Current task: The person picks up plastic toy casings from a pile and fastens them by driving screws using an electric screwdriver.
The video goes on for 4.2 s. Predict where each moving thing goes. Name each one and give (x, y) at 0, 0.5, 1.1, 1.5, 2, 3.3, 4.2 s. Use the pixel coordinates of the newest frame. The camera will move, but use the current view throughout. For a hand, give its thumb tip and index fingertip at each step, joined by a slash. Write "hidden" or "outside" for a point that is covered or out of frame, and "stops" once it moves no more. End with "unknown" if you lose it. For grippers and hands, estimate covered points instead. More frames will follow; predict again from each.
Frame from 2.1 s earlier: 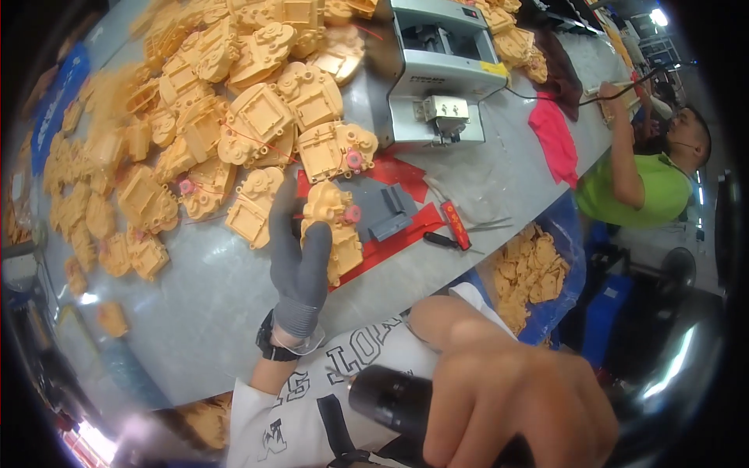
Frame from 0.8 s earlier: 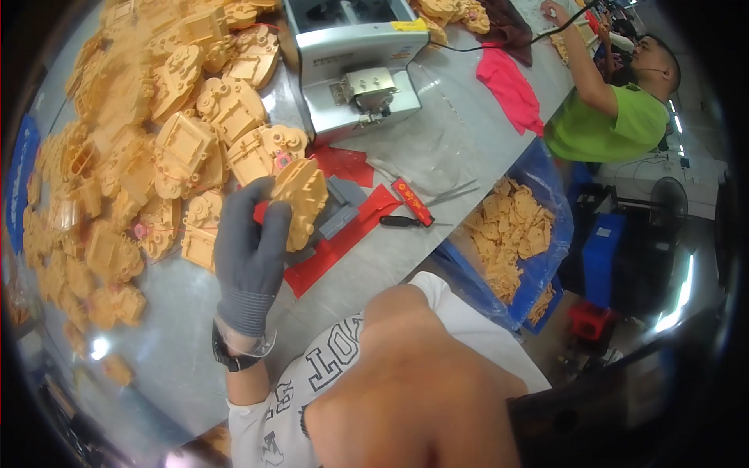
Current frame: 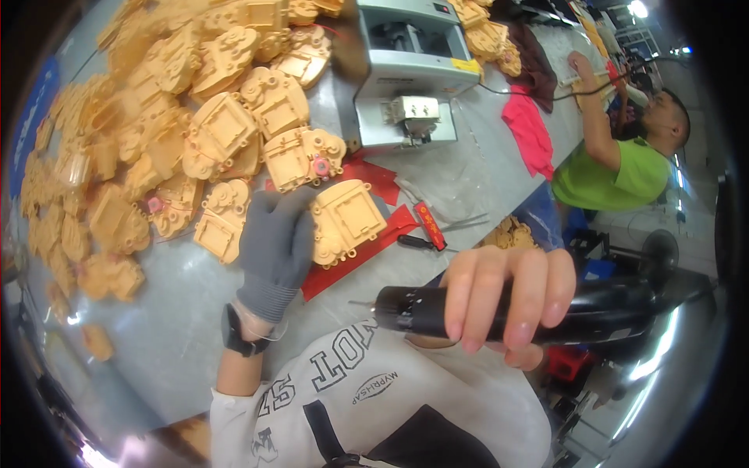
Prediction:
black electric screwdriver: (544, 311) (572, 239) (547, 163) (501, 263) (486, 248) (515, 251) (420, 310)
left hand: (303, 218)/(308, 193) (359, 225)/(344, 178) (322, 268)/(282, 229) (321, 269)/(302, 231) stops
right hand: (521, 363)/(551, 325) (570, 232)/(599, 185) (496, 145)/(525, 109) (424, 263)/(470, 213) (416, 248)/(462, 204) (467, 256)/(512, 193) (343, 305)/(371, 274)

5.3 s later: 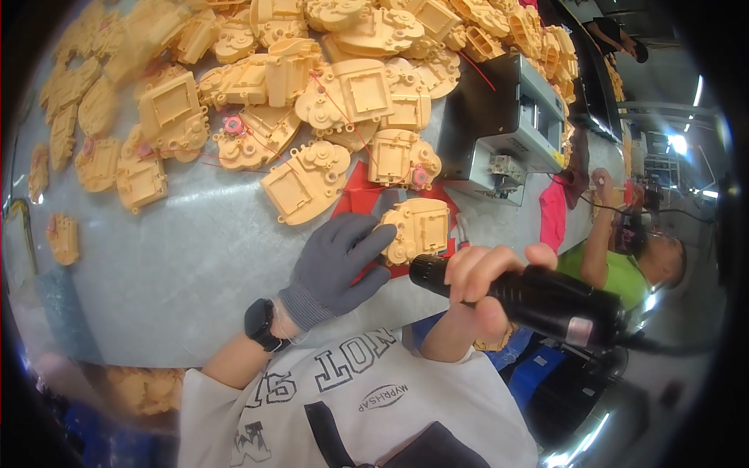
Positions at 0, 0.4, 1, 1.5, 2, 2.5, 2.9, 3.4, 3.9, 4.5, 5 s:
black electric screwdriver: (527, 297) (529, 290) (526, 299) (520, 305) stops
right hand: (492, 321)/(537, 244) (561, 339)/(541, 236) (556, 359)/(524, 272) (551, 368)/(523, 272) (564, 365)/(533, 265) (555, 372)/(529, 267) (552, 385)/(522, 263) (552, 385)/(518, 272) (552, 384)/(520, 273) (545, 392)/(516, 278) (551, 388)/(524, 271)

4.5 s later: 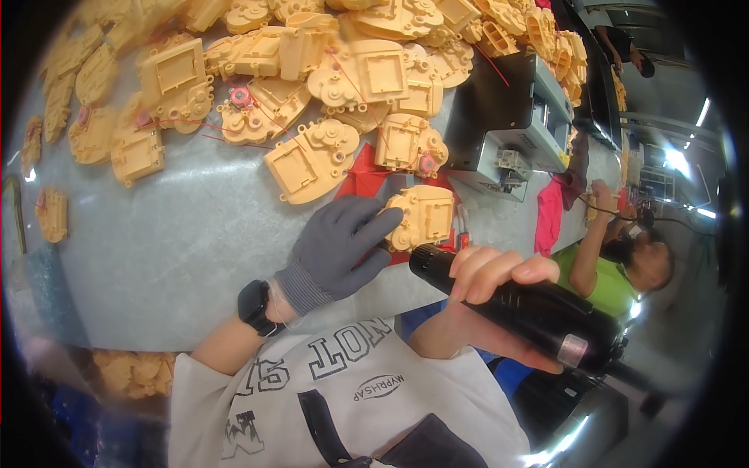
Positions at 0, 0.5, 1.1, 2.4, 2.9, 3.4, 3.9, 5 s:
black electric screwdriver: (524, 307) (527, 305) (534, 286) hidden hidden (606, 260) (599, 183) (566, 235)
left hand: (382, 252)/(395, 214) (379, 251)/(396, 209) (380, 250)/(397, 210) (619, 350)/(617, 315) (593, 339)/(584, 312) (627, 340)/(602, 283) (323, 223)/(339, 212) (343, 247)/(352, 225)
right hand: (547, 387)/(527, 273) (552, 383)/(535, 266) (570, 361)/(544, 240) (519, 370)/(497, 246) (442, 342)/(422, 251) (444, 314)/(451, 222) (582, 152)/(593, 155) (571, 243)/(569, 188)

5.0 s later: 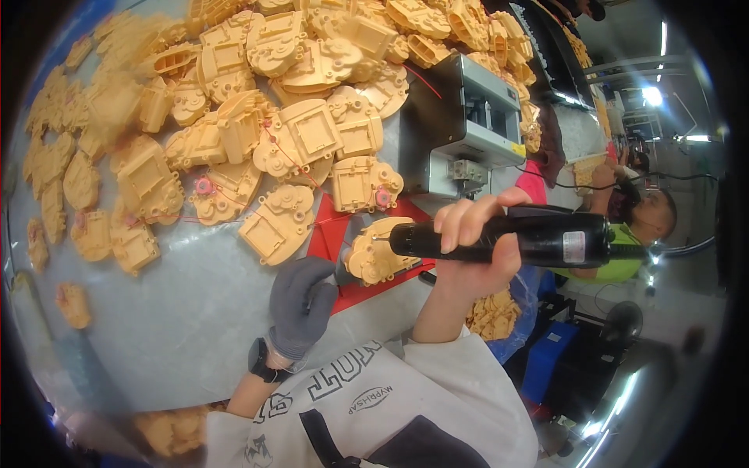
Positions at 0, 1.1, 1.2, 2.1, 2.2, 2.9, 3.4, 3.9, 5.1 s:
black electric screwdriver: (513, 239) (509, 243) (509, 242) (503, 247) (503, 247) (498, 249) (494, 250) (485, 232) (518, 272)
yellow plastic toy casing: (380, 249) (380, 249) (380, 249) (380, 249) (380, 249) (380, 249) (380, 249) (380, 249) (166, 437)
left hand: (325, 289)/(326, 269) (328, 287)/(328, 269) (328, 287)/(329, 268) (330, 287)/(329, 269) (331, 286)/(329, 269) (333, 284)/(333, 271) (331, 284)/(334, 275) (329, 283)/(332, 273) (180, 449)/(173, 447)
right hand: (519, 245)/(508, 190) (505, 252)/(501, 196) (505, 252)/(502, 197) (477, 252)/(487, 201) (474, 251)/(486, 200) (460, 256)/(475, 203) (444, 257)/(467, 205) (417, 230)/(448, 188) (548, 270)/(543, 245)

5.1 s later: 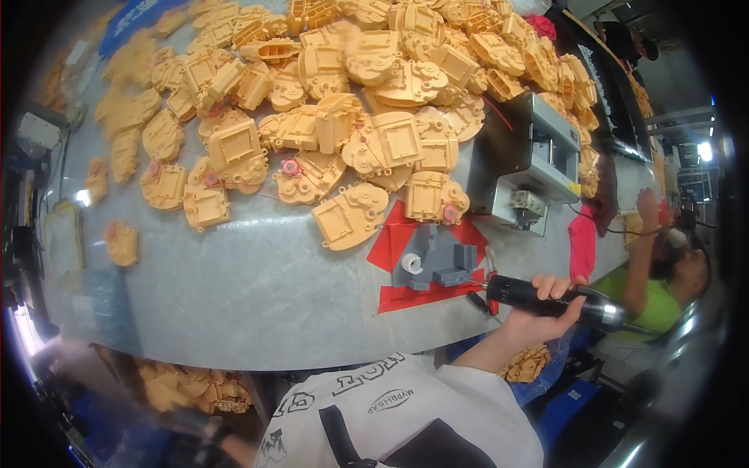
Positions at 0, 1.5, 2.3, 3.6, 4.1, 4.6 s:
black electric screwdriver: (555, 301) (548, 311) (544, 306) (599, 222) (567, 318) (560, 307)
left hand: (178, 410)/(170, 407) (447, 277)/(437, 242) (441, 247)/(448, 224) (407, 283)/(417, 260) stops
right hand: (582, 302)/(581, 278) (566, 309)/(566, 286) (562, 302)/(561, 281) (592, 200)/(603, 189) (554, 335)/(576, 292) (540, 316)/(561, 279)

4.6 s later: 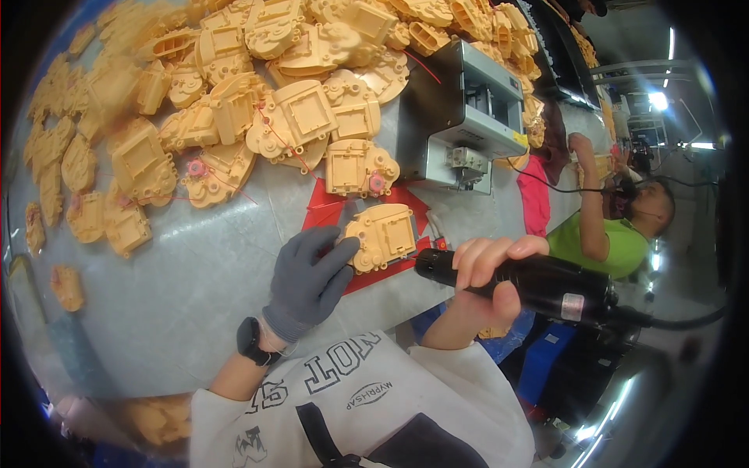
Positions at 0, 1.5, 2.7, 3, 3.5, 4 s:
black electric screwdriver: (524, 281) (552, 232) (470, 324) (480, 308) (560, 184) (511, 261)
right hand: (501, 293)/(521, 247) (543, 220)/(558, 193) (400, 338)/(437, 297) (435, 334)/(457, 284) (548, 163)/(557, 149) (476, 277)/(503, 215)

